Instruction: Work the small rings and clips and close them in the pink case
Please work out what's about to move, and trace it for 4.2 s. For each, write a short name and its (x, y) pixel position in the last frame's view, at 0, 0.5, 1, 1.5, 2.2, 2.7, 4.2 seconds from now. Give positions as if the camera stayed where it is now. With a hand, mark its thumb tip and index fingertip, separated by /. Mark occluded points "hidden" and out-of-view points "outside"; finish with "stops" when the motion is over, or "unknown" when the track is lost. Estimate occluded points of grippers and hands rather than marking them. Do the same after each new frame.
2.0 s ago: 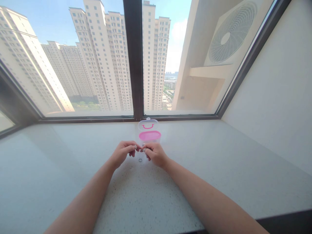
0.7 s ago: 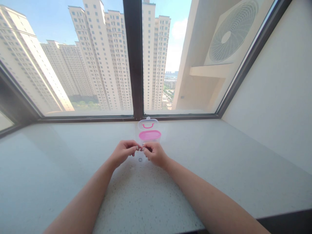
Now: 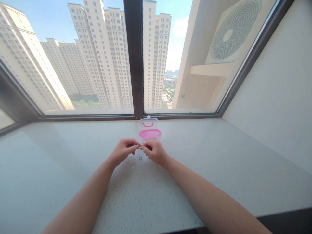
small metal ring clip: (140, 147) (140, 146) (140, 146) (141, 149) (141, 152) (140, 150) (139, 154)
right hand: (142, 148)/(143, 152) (142, 148)/(143, 152) (142, 148)/(144, 153) (145, 153)/(142, 153) (144, 153)/(143, 154) (140, 151)/(140, 152) (141, 155)/(143, 158)

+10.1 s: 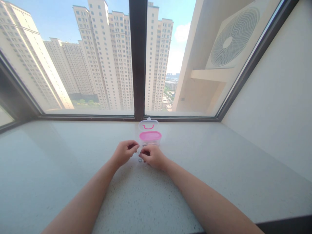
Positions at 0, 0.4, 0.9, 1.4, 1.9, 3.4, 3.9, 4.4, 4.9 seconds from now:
small metal ring clip: (139, 155) (142, 147) stops
left hand: (139, 147)/(140, 149) (137, 141)/(137, 145) (135, 141)/(136, 143) (131, 137)/(132, 139) (133, 138)/(134, 140) (135, 141)/(136, 142) (135, 141)/(137, 143) stops
right hand: (140, 156)/(143, 159) (144, 148)/(144, 151) (144, 148)/(143, 152) (145, 148)/(143, 151) (145, 147)/(145, 151) (145, 147)/(142, 148) stops

